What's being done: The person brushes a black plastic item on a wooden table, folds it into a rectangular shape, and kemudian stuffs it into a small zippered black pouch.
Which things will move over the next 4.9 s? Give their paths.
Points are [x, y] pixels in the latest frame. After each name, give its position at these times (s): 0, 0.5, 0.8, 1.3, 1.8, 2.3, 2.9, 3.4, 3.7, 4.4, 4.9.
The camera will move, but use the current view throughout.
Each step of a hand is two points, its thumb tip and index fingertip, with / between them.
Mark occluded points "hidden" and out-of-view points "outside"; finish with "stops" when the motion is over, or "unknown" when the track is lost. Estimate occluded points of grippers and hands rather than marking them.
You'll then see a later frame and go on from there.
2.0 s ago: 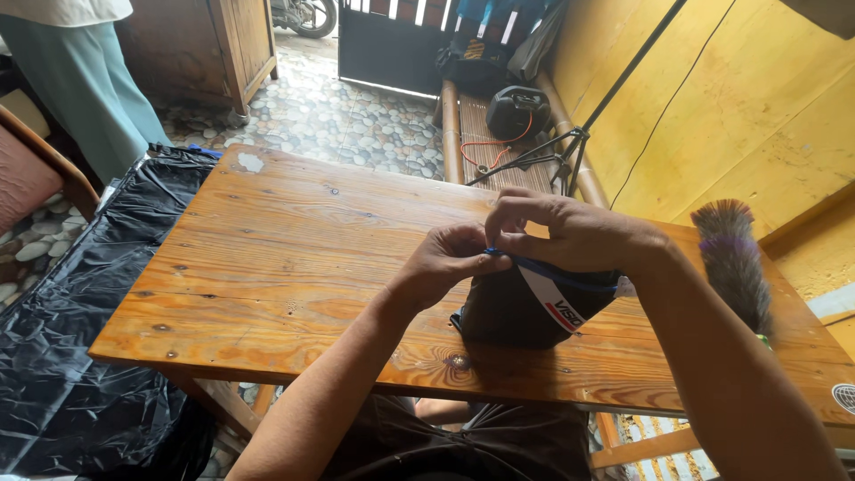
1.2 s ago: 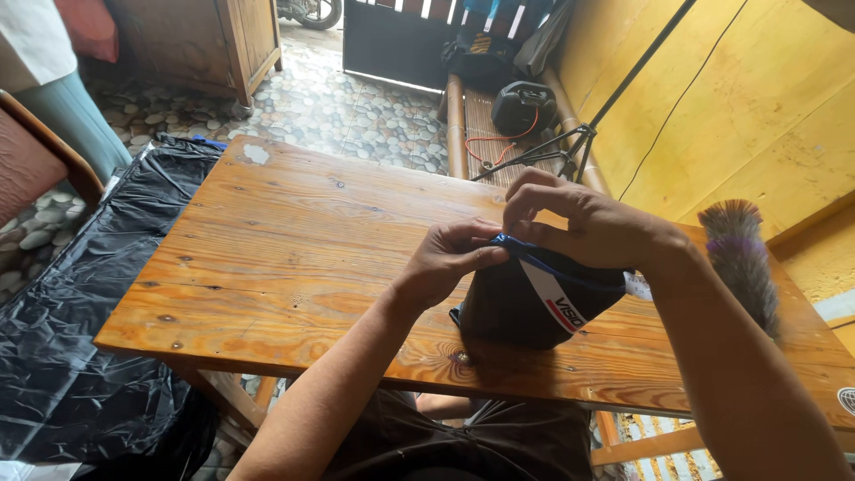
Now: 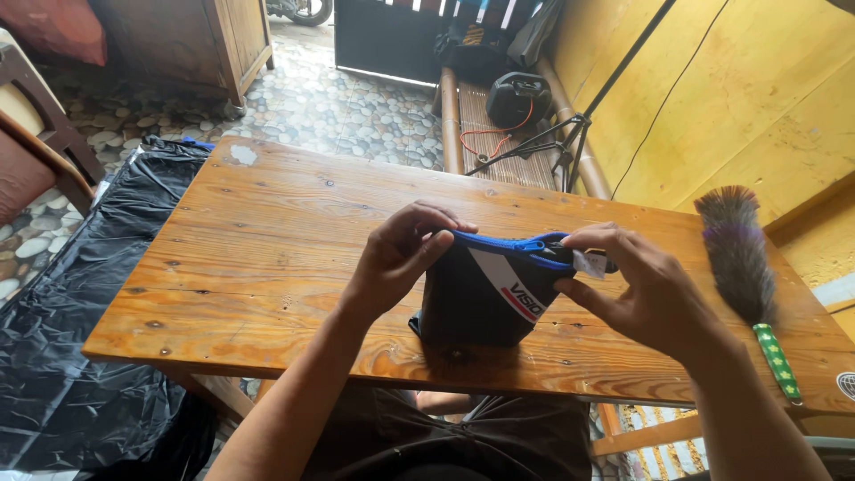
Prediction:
black zippered pouch with blue trim: [489, 287] [499, 302] [503, 306] [505, 308] [502, 309] [500, 309] [497, 306] stops
left hand: [446, 237]/[454, 233] [524, 306]/[530, 267] [534, 307]/[540, 272] [542, 297]/[540, 275] [533, 304]/[528, 276] [532, 284]/[541, 264] [525, 286]/[529, 251] [522, 279]/[516, 265] [489, 265]/[482, 260] [492, 259]/[501, 260] [525, 269]/[518, 266]
right hand: [563, 292]/[570, 249] [557, 299]/[557, 268] [559, 302]/[552, 282] [556, 301]/[562, 270] [555, 289]/[553, 265] [555, 283]/[554, 266] [556, 282]/[552, 268] [543, 281]/[543, 266] [545, 280]/[546, 268] [545, 280]/[543, 265] [544, 279]/[544, 260]

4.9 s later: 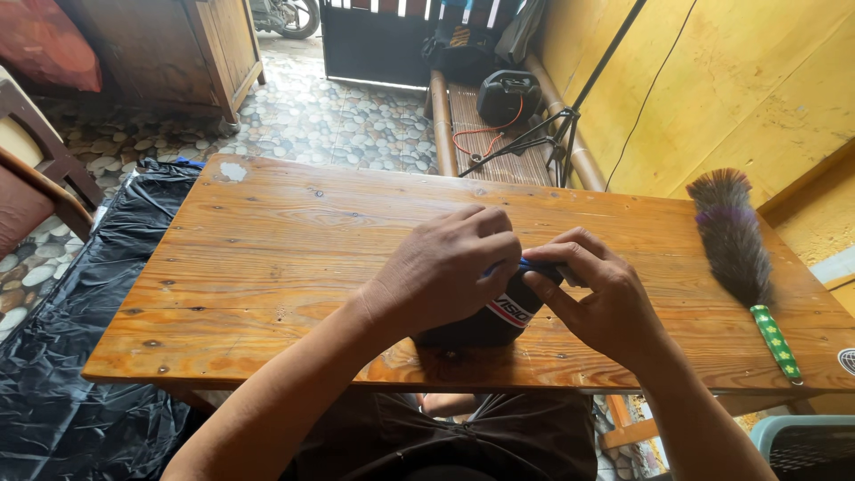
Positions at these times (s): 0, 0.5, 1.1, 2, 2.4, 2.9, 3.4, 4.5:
left hand: [508, 266]/[501, 264] [509, 258]/[500, 260] [515, 260]/[503, 263] [519, 298]/[504, 279] [515, 292]/[498, 272] [514, 290]/[498, 274] [510, 281]/[498, 266] [498, 271]/[491, 250]
right hand: [529, 275]/[527, 257] [532, 280]/[539, 244] [534, 281]/[536, 264] [526, 301]/[523, 280] [525, 294]/[524, 250] [529, 288]/[526, 256] [530, 271]/[527, 257] [529, 272]/[530, 252]

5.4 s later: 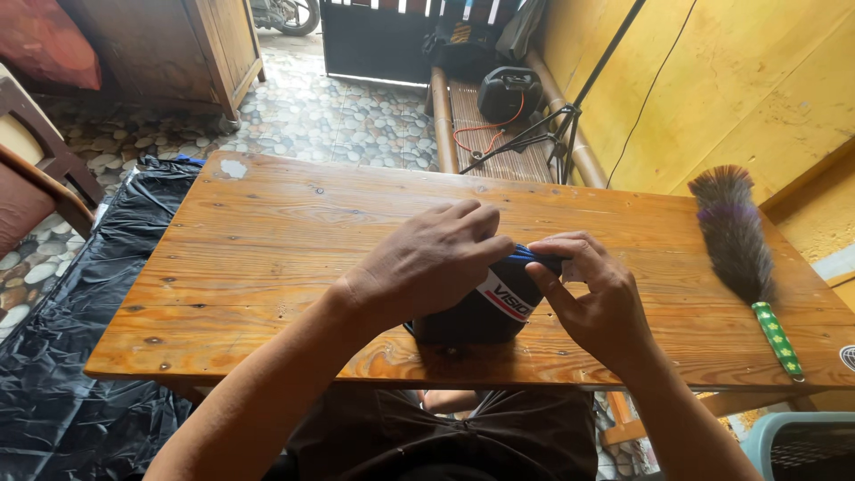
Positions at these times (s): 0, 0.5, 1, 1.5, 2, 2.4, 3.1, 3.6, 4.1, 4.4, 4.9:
left hand: [482, 253]/[495, 251] [505, 271]/[499, 257] [490, 255]/[490, 246] [507, 266]/[503, 247] [509, 261]/[501, 245] [512, 259]/[504, 237] [494, 262]/[487, 236] [469, 244]/[477, 247] [475, 245]/[489, 242] [481, 245]/[495, 240] [519, 252]/[526, 245]
right hand: [530, 268]/[530, 250] [530, 266]/[531, 250] [534, 267]/[535, 246] [534, 269]/[540, 252] [535, 266]/[537, 252] [540, 257]/[540, 251] [525, 264]/[530, 251] [526, 264]/[533, 251] [528, 265]/[533, 251] [529, 263]/[533, 248] [533, 269]/[551, 224]

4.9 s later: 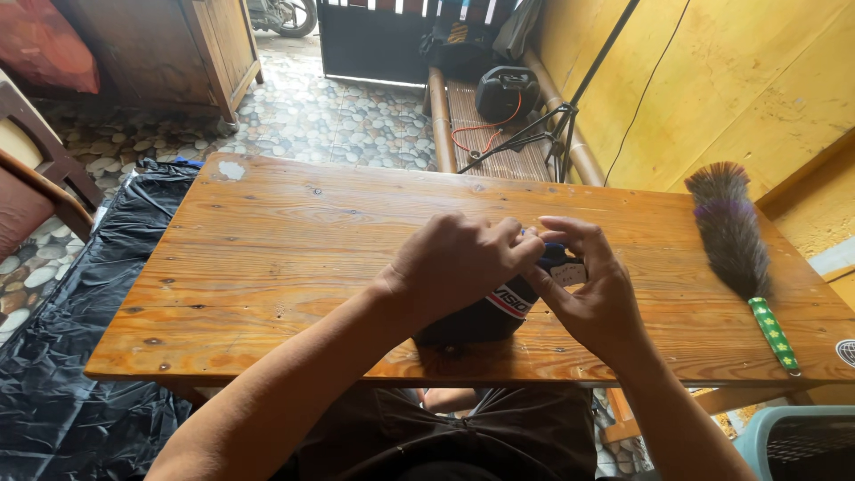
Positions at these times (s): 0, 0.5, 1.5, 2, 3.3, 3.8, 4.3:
black zippered pouch with blue trim: [481, 299] [480, 299] [535, 233] [523, 237] [507, 243] [494, 244] [485, 238]
feather duster with green handle: [736, 253] [736, 253] [736, 253] [736, 253] [726, 244] [562, 262] [561, 278]
left hand: [514, 250]/[521, 243] [552, 252]/[563, 225] [497, 200]/[486, 191] [487, 192]/[482, 201] [469, 199]/[474, 219] [462, 203]/[469, 219] [442, 190]/[463, 214]
right hand: [528, 268]/[545, 223] [534, 267]/[560, 207] [558, 214]/[566, 232] [560, 209]/[556, 227] [734, 303]/[760, 300] [604, 348]/[603, 301] [608, 392]/[608, 342]

